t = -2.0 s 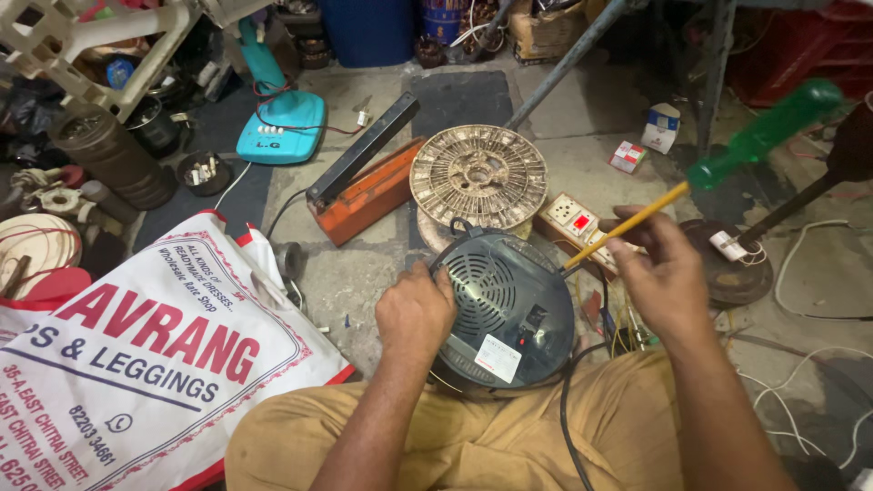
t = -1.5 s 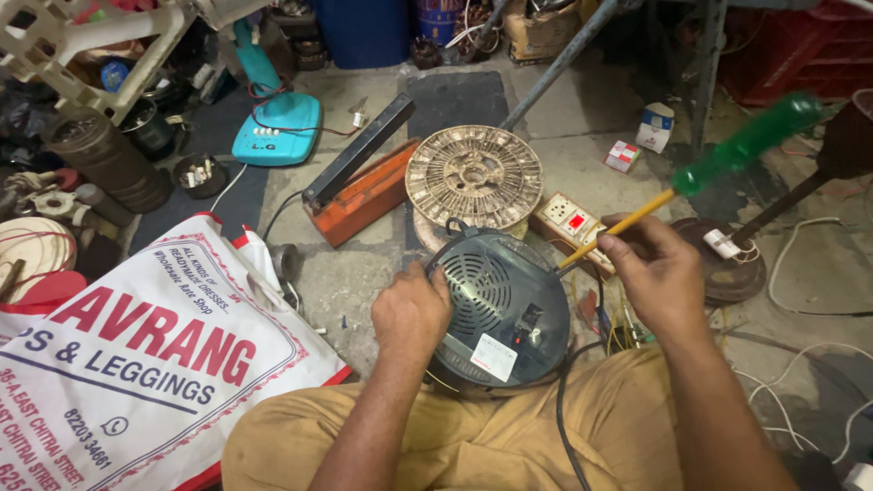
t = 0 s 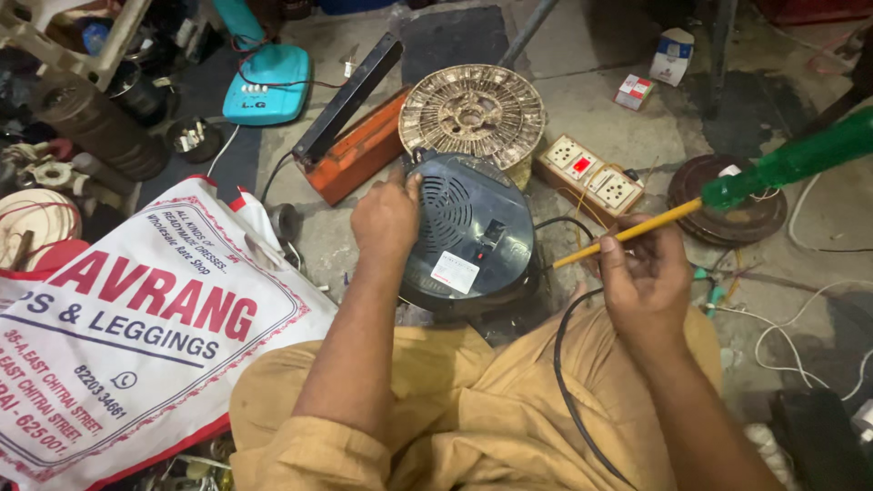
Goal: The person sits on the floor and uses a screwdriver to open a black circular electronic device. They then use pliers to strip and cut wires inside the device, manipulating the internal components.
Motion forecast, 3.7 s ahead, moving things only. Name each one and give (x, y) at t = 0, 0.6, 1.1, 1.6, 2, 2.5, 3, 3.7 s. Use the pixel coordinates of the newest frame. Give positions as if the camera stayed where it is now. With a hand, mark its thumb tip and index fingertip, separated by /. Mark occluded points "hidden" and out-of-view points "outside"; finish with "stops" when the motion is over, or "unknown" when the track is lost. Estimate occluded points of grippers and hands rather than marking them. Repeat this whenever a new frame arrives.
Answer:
green-handled screwdriver with yellow shaft: (701, 203) (591, 241) (613, 239) (606, 236) (597, 277) (647, 239) (649, 185) (676, 194)
black circular electronic device: (465, 235) (464, 237) (465, 236) (463, 239) (461, 241) (461, 242) (474, 229) (488, 207)
left hand: (416, 177)/(399, 170) (416, 179)/(398, 183) (416, 182)/(399, 187) (413, 190)/(397, 193) (413, 190)/(396, 190) (409, 193)/(391, 200) (429, 176)/(414, 205) (447, 174)/(425, 166)
right hand: (610, 240)/(629, 219) (548, 266)/(566, 258) (550, 264)/(563, 248) (555, 272)/(550, 256) (540, 283)/(551, 276) (557, 262)/(571, 254) (580, 233)/(586, 227) (589, 234)/(599, 223)

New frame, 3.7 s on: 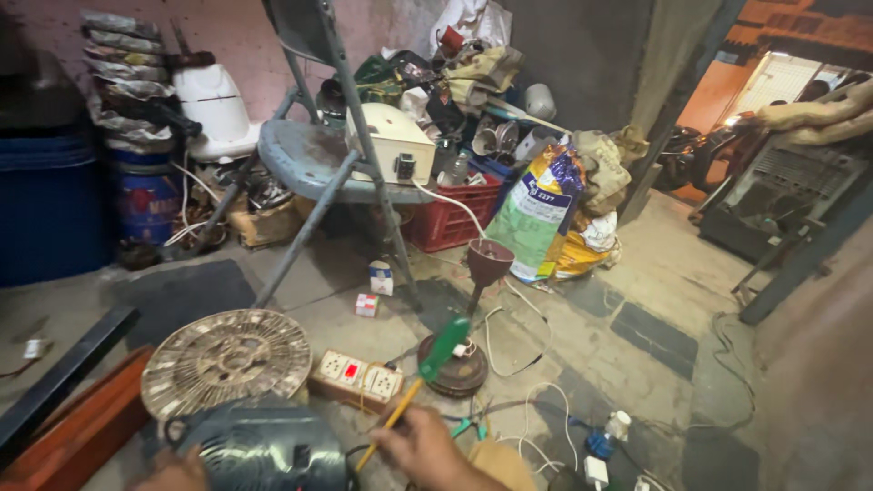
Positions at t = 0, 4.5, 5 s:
green-handled screwdriver with yellow shaft: (420, 381) (398, 412) (386, 423)
black circular electronic device: (262, 453) outside outside
left hand: (202, 437)/(166, 439) (125, 466)/(104, 476) (139, 450)/(122, 452)
right hand: (377, 437)/(380, 425) (433, 350)/(389, 367) (416, 353)/(376, 379)

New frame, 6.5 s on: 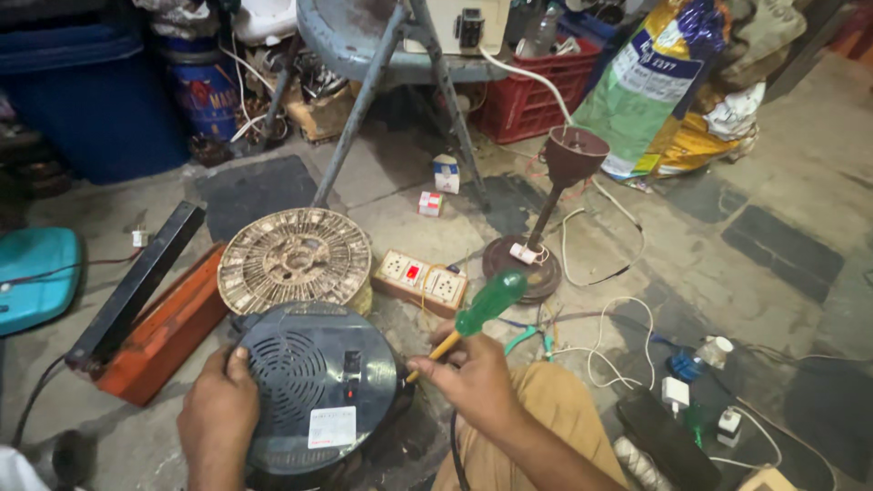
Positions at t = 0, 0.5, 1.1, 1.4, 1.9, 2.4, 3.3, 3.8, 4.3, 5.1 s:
green-handled screwdriver with yellow shaft: (457, 333) (452, 324) (425, 313) (421, 312) (450, 304) (460, 306) (455, 298) (460, 304) (464, 295) (450, 295)
black circular electronic device: (319, 393) (314, 393) (299, 332) (307, 344) (325, 369) (321, 375) stops
left hand: (240, 352)/(229, 348) (236, 355)/(225, 353) (250, 327)/(240, 318) unknown
right hand: (416, 360)/(431, 345) (428, 360)/(425, 344) (412, 350)/(412, 337) (414, 353)/(414, 334) (419, 355)/(411, 334) (421, 359)/(415, 333) (422, 356)/(416, 336) (423, 351)/(419, 332) stops

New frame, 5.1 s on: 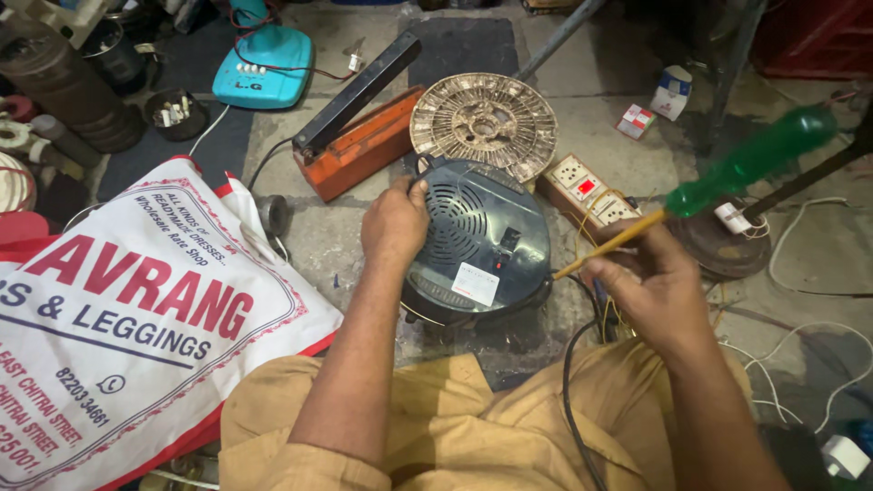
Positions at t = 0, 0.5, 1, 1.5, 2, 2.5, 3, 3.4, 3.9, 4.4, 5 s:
green-handled screwdriver with yellow shaft: (666, 211) (668, 196) (695, 191) (785, 170) (849, 192) (770, 260) (795, 314) (744, 385) (630, 434) (740, 391) (844, 403)
black circular electronic device: (476, 241) (478, 241) (475, 241) (472, 259) (495, 325) (492, 326) (500, 325) (506, 327) (509, 326) (509, 329) (495, 317)
left hand: (422, 181)/(409, 178) (422, 182)/(410, 178) (421, 180)/(408, 177) (414, 175)/(405, 185) (438, 279)/(436, 269) (460, 335)/(424, 296) (473, 319)/(449, 284) (474, 317)/(452, 283) (477, 312)/(461, 281) (474, 313)/(462, 286) (435, 281)/(428, 266)
right hand: (602, 261)/(609, 234) (603, 251)/(606, 229) (634, 237)/(635, 214) (689, 229)/(699, 207) (710, 240)/(732, 221) (693, 265)/(721, 254) (663, 299)/(696, 294) (628, 335)/(662, 329) (580, 361)/(599, 354) (622, 340)/(635, 319) (684, 318)/(698, 295)

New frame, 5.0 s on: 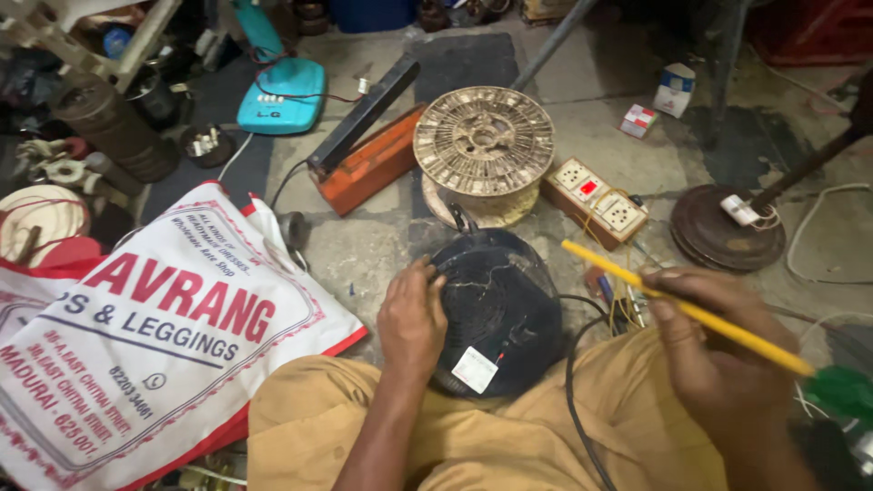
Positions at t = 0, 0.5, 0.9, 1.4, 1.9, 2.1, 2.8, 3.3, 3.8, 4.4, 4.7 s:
green-handled screwdriver with yellow shaft: (810, 372) (744, 274) (630, 247) (465, 214) (459, 161) (618, 161) (568, 281) (548, 288) (538, 296) (486, 337) (460, 319)
black circular electronic device: (494, 312) (471, 243) (473, 247) (455, 259) (463, 254) stops
left hand: (436, 280)/(428, 266) (421, 207)/(410, 201) (424, 214)/(411, 205) (423, 214)/(412, 204) (422, 214)/(411, 206) (421, 214)/(408, 208) (423, 215)/(409, 208) (424, 215)/(410, 210) (421, 212)/(410, 207) stops
right hand: (659, 300)/(670, 277) (680, 263)/(707, 236) (535, 258)/(554, 215) (408, 250)/(405, 212) (432, 218)/(430, 186) (540, 224)/(545, 196) (516, 306)/(529, 282) (513, 317)/(503, 301) (494, 320)/(499, 306) (597, 373)/(608, 250) (573, 216)/(522, 273)

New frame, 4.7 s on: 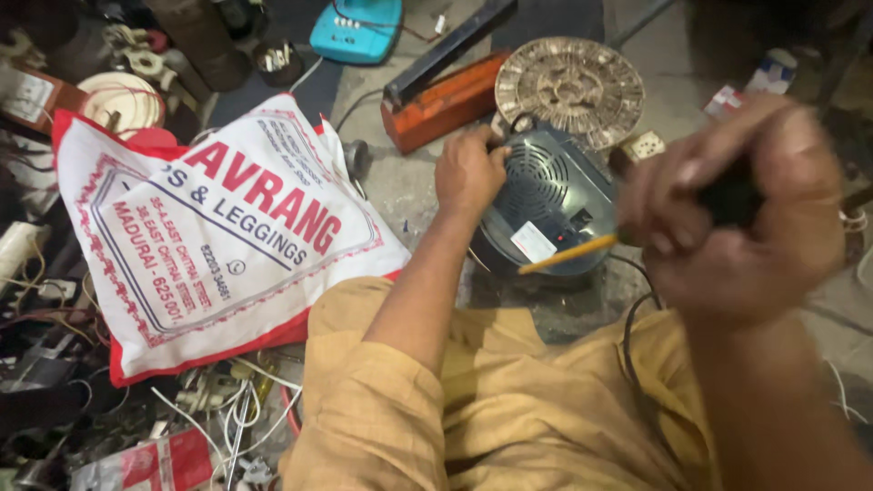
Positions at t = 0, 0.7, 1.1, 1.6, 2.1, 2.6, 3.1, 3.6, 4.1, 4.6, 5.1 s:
green-handled screwdriver with yellow shaft: (618, 237) (606, 237) (609, 241) (617, 238) (614, 234) (610, 248) (610, 246) (628, 250) (615, 243) (626, 256) (624, 254)
right hand: (811, 135)/(705, 198) (810, 138)/(680, 211) (823, 143)/(686, 196) (789, 146)/(683, 191) (579, 229)/(623, 194) (562, 265)/(576, 247) (567, 267)/(569, 244) (563, 271)/(573, 248) (559, 271)/(563, 242) (569, 269)/(571, 246) (570, 282)/(572, 256)

